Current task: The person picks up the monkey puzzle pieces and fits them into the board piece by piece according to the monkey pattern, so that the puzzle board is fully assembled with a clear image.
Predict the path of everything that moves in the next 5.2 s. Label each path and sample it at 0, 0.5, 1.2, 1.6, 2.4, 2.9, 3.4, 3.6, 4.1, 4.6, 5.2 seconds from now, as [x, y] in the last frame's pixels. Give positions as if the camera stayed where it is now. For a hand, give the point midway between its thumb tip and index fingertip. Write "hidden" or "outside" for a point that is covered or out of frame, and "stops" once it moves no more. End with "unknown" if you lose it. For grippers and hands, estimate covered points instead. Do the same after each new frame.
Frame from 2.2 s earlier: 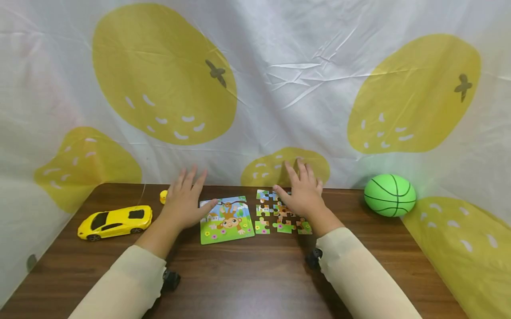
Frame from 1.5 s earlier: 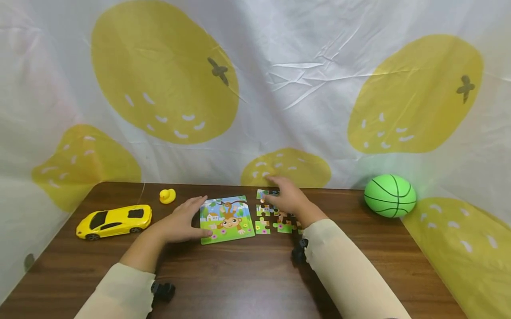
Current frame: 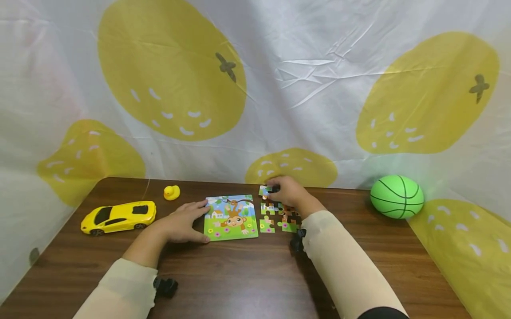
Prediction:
sky and leaves corner puzzle piece: [265, 191] [246, 193] [221, 201] [215, 203] stops
right hand: [268, 188] [250, 190] [226, 198] [225, 200] [221, 201] [220, 200] [238, 188] [257, 184] [282, 186] [286, 189] [285, 190]

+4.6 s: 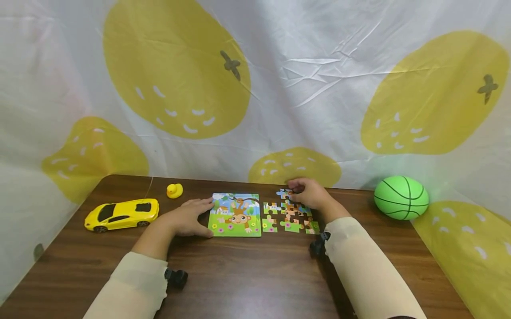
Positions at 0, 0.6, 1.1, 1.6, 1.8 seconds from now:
right hand: [289, 189] [288, 190] [287, 189] [285, 184] [278, 184]

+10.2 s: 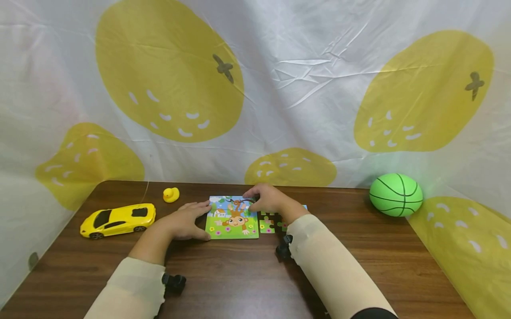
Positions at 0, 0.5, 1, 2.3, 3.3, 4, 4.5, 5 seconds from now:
white house puzzle piece: [267, 212] [267, 212] [267, 212] [267, 212] [267, 209] [268, 207] [266, 204] [253, 206]
right hand: [249, 202] [249, 202] [245, 201] [264, 199] [271, 205] [272, 204] [270, 200] [254, 202]

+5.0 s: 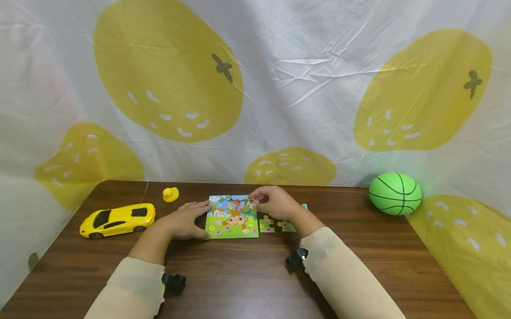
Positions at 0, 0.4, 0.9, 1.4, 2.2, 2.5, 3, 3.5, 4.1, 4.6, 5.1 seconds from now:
white house puzzle piece: [252, 206] [234, 211] [223, 213] [219, 213] stops
right hand: [254, 201] [238, 205] [227, 209] [225, 210] [221, 214] [221, 212] [226, 205] [262, 199] [288, 197] [286, 204] [286, 204]

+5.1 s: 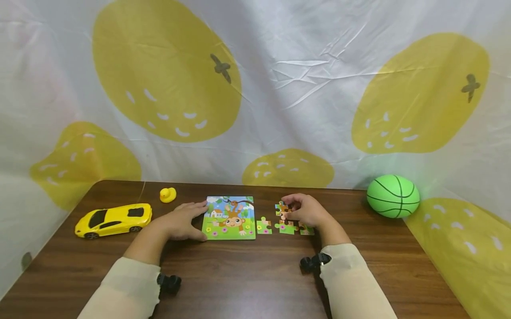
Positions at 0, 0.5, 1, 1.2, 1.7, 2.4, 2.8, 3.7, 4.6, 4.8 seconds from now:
monkey body puzzle piece: [283, 210] [283, 210] [284, 208] [284, 207] [279, 201] [255, 211] [243, 213] [229, 213] stops
right hand: [284, 205] [284, 205] [285, 202] [285, 201] [281, 194] [256, 203] [247, 206] [233, 207] stops

